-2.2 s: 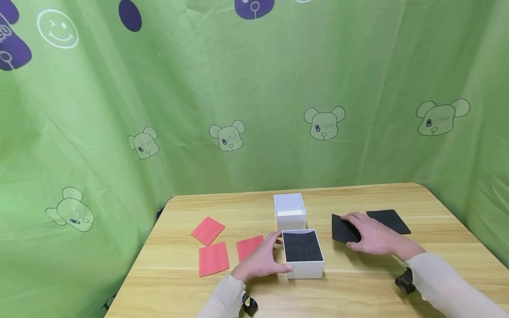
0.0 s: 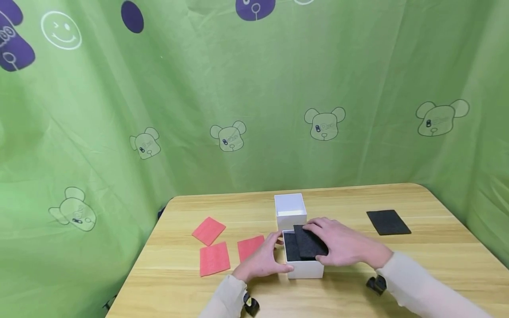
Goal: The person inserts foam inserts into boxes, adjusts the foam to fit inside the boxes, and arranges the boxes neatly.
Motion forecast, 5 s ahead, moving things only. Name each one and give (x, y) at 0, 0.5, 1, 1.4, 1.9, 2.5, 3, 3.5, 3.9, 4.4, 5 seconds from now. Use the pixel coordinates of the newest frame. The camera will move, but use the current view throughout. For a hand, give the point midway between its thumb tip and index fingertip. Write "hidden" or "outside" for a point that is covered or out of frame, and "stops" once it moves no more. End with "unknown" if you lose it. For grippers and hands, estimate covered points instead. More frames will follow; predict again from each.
black foam square: (312, 241) (310, 243) (309, 243) (309, 241) (309, 242) (309, 243) (304, 245) stops
right hand: (321, 239) (318, 242) (318, 241) (318, 240) (318, 240) (317, 241) (314, 243) (312, 244) stops

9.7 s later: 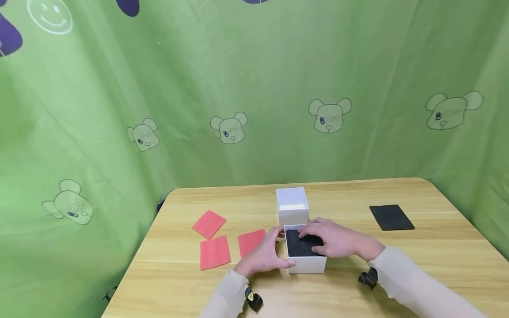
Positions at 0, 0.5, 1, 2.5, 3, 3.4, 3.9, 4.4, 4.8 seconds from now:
black foam square: (392, 217) (392, 217) (392, 217) (390, 217) (389, 217) (388, 218) (385, 225) (383, 230) (372, 227)
right hand: (317, 241) (322, 240) (323, 240) (396, 218) (397, 219) (397, 219) (396, 224) (392, 229) (379, 225)

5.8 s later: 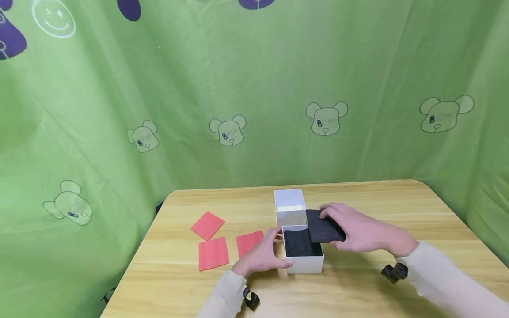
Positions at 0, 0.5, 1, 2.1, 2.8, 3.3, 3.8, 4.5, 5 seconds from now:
black foam square: (325, 227) (310, 236) (305, 240) stops
right hand: (338, 229) (323, 238) (317, 243) (311, 244) (308, 242) (315, 242) (316, 243) (320, 246) (327, 243)

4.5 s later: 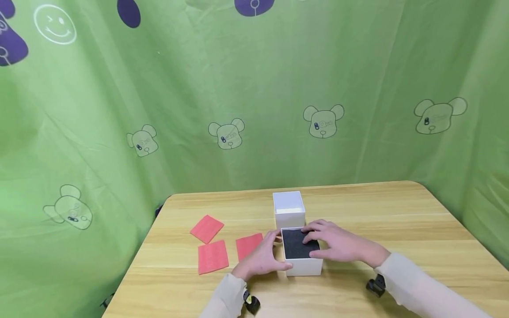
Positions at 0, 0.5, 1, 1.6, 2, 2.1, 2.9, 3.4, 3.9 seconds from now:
left hand: (301, 245) (301, 245) (301, 246) (301, 245) (301, 245) (301, 245) (289, 246) (265, 245) (266, 243)
right hand: (318, 247) (326, 244) (324, 247) (327, 247) (325, 248) (325, 247) (327, 244) (331, 228) (330, 217)

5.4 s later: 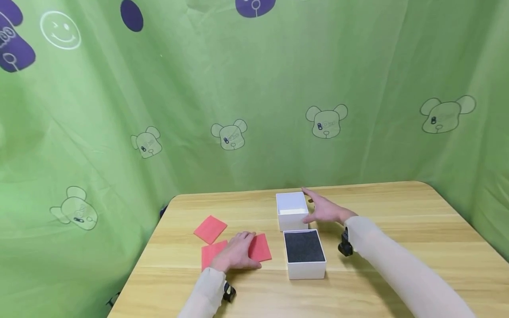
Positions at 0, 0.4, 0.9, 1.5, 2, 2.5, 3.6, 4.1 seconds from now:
red foam square: (258, 248) (257, 248) (258, 247) (255, 241) (255, 239) (261, 229) (277, 207) (288, 202)
left hand: (271, 247) (270, 246) (270, 245) (267, 238) (268, 237) (274, 228) (289, 206) (300, 202)

